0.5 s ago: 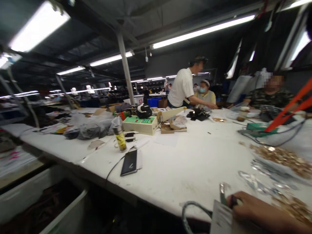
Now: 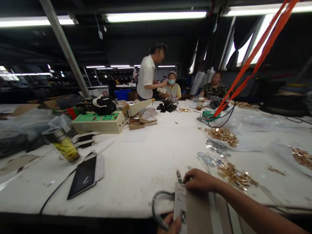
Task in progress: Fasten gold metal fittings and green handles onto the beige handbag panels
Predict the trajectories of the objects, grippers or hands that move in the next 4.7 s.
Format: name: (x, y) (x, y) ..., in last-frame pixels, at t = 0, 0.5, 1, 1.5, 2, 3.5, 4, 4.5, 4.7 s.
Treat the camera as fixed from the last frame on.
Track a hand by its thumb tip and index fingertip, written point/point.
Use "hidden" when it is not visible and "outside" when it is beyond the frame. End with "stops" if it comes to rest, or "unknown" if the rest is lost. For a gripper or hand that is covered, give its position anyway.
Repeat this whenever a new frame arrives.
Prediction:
green and beige handbag panel with handles: (214, 216) (220, 218) (227, 221) (229, 225) (227, 229) hidden hidden (211, 205) (225, 217)
wooden-handled awl tool: hidden (202, 188) (199, 197) (189, 195) (188, 193) hidden hidden hidden (189, 205)
right hand: (188, 186)/(184, 185) (198, 170)/(200, 184) (206, 177)/(207, 191) (179, 182)/(184, 199) (177, 183)/(184, 202) unknown

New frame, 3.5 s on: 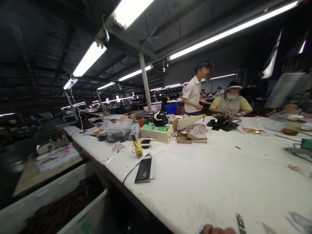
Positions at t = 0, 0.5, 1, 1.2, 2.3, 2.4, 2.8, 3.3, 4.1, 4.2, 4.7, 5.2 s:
wooden-handled awl tool: hidden hidden hidden outside (293, 208) (294, 210) (291, 211) outside outside outside outside outside

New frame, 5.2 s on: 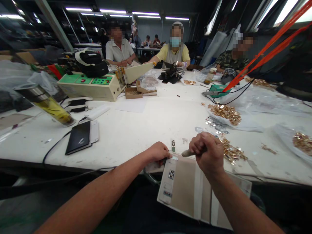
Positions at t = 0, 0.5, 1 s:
wooden-handled awl tool: (193, 151) (177, 153) (169, 148)
right hand: (196, 135)/(199, 149) (173, 138)/(178, 153) (162, 142)/(169, 153)

